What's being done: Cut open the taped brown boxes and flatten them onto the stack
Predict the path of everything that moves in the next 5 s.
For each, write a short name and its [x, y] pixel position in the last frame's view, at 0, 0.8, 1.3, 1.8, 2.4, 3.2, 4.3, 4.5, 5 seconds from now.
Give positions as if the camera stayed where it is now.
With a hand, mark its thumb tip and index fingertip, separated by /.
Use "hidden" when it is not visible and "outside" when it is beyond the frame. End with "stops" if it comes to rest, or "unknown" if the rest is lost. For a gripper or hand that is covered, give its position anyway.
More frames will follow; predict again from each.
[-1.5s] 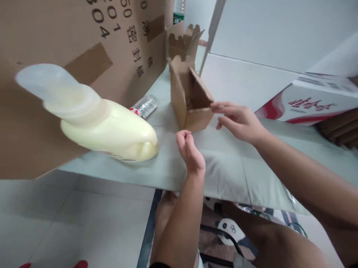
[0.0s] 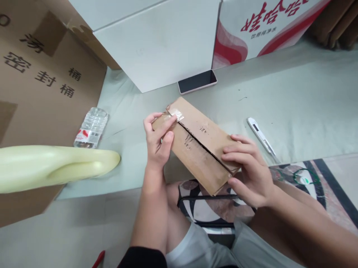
small taped brown cardboard box: [197, 145] [179, 127] [213, 111] [205, 117] [205, 119] [205, 116] stops
white utility knife: [262, 138] [262, 138] [262, 138] [262, 138] [265, 128] [278, 169] [254, 166] [267, 169] [291, 192]
left hand: [171, 132]/[175, 117] [131, 128]/[139, 117] [183, 132]/[184, 133] [186, 150]/[192, 129] [191, 150]/[200, 133] [196, 150]/[203, 132] [197, 152]/[203, 133] [199, 152]/[202, 133] [195, 152]/[200, 130]
right hand: [227, 178]/[221, 160] [226, 144]/[208, 139] [244, 152]/[232, 126] [231, 152]/[218, 133] [259, 130]/[261, 129] [270, 163]/[247, 155] [236, 152]/[224, 152] [242, 156]/[230, 155] [258, 169]/[248, 174]

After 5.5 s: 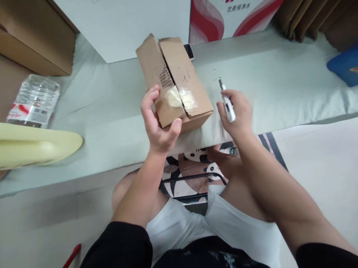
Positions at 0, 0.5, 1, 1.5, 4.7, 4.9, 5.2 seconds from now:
small taped brown cardboard box: [160, 82] [151, 80] [181, 83] [181, 82] outside stops
white utility knife: [227, 101] [209, 111] hidden hidden [206, 111] stops
right hand: [220, 105]/[218, 96] [213, 113]/[205, 105] [199, 125]/[198, 101] [202, 117]/[212, 97] unknown

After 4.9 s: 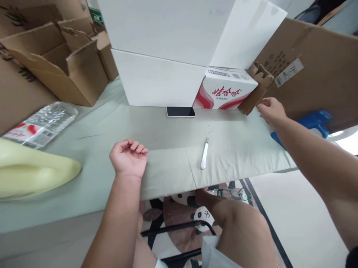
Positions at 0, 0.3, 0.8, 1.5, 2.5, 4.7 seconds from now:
small taped brown cardboard box: [63, 67] [63, 67] [79, 75] [166, 148] [174, 164] [179, 140]
left hand: [130, 142]/[127, 145] [111, 151]/[108, 156] [95, 153]/[93, 158] [72, 150]/[85, 141] [170, 135]/[163, 126] unknown
right hand: [257, 106]/[261, 101] [207, 100]/[205, 96] [57, 89]/[56, 88] [192, 174]/[181, 176] [216, 174]/[219, 159] [203, 175]/[201, 159]

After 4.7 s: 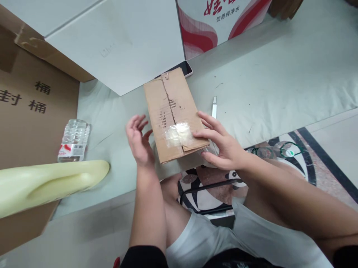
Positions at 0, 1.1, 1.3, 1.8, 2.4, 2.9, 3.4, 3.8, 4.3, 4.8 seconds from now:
small taped brown cardboard box: [175, 115] [180, 122] [179, 120] [180, 120] [181, 119] [181, 119] [185, 119] stops
white utility knife: [214, 109] [278, 100] [296, 100] [238, 161] [223, 173] [215, 169] [233, 183] [220, 169] [227, 176] [235, 184]
right hand: [202, 152]/[191, 136] [272, 116]/[268, 93] [276, 106]/[281, 91] [221, 160]/[215, 155] [213, 163]/[201, 168] [202, 159]/[200, 160] [219, 175]/[213, 172] [209, 161]/[205, 161] [219, 171]/[209, 169] [228, 180]/[213, 172]

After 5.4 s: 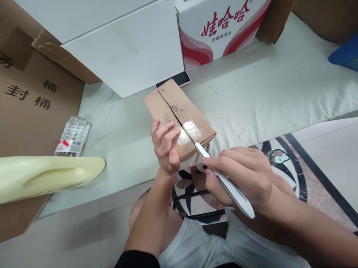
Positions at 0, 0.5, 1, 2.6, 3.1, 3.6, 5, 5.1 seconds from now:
small taped brown cardboard box: [180, 121] [178, 119] [167, 114] [181, 116] [180, 140] [160, 114] [272, 6] [272, 6]
white utility knife: [224, 179] [252, 175] [231, 124] hidden hidden hidden [208, 122] [208, 122]
left hand: [172, 150]/[182, 133] [188, 161]/[179, 132] [156, 148]/[150, 120] [139, 142]/[147, 142] unknown
right hand: [213, 164]/[207, 171] [227, 165]/[220, 157] [218, 128]/[217, 122] [212, 120]/[211, 116] [222, 124]/[214, 124] [213, 119]/[214, 114] outside [282, 37]/[279, 35]

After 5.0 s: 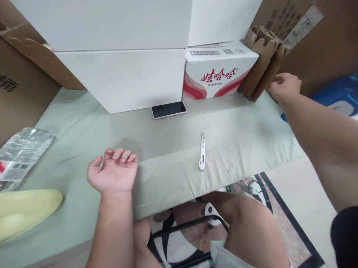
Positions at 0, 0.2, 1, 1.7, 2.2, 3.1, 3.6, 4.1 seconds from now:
small taped brown cardboard box: [42, 60] [42, 60] [42, 60] [42, 60] [29, 85] [144, 179] [157, 186] [164, 164]
left hand: [101, 157]/[107, 155] [100, 157]/[106, 156] [69, 176]/[72, 179] [58, 183]/[55, 188] [46, 190]/[43, 195] outside/[11, 178] [69, 169]/[91, 158] [91, 167]/[105, 164]
right hand: [273, 83]/[274, 81] [259, 100]/[256, 97] [175, 118]/[169, 109] [110, 132]/[106, 127] [21, 133]/[11, 122] [175, 207]/[161, 227] [198, 215]/[198, 224] [207, 186]/[207, 172]

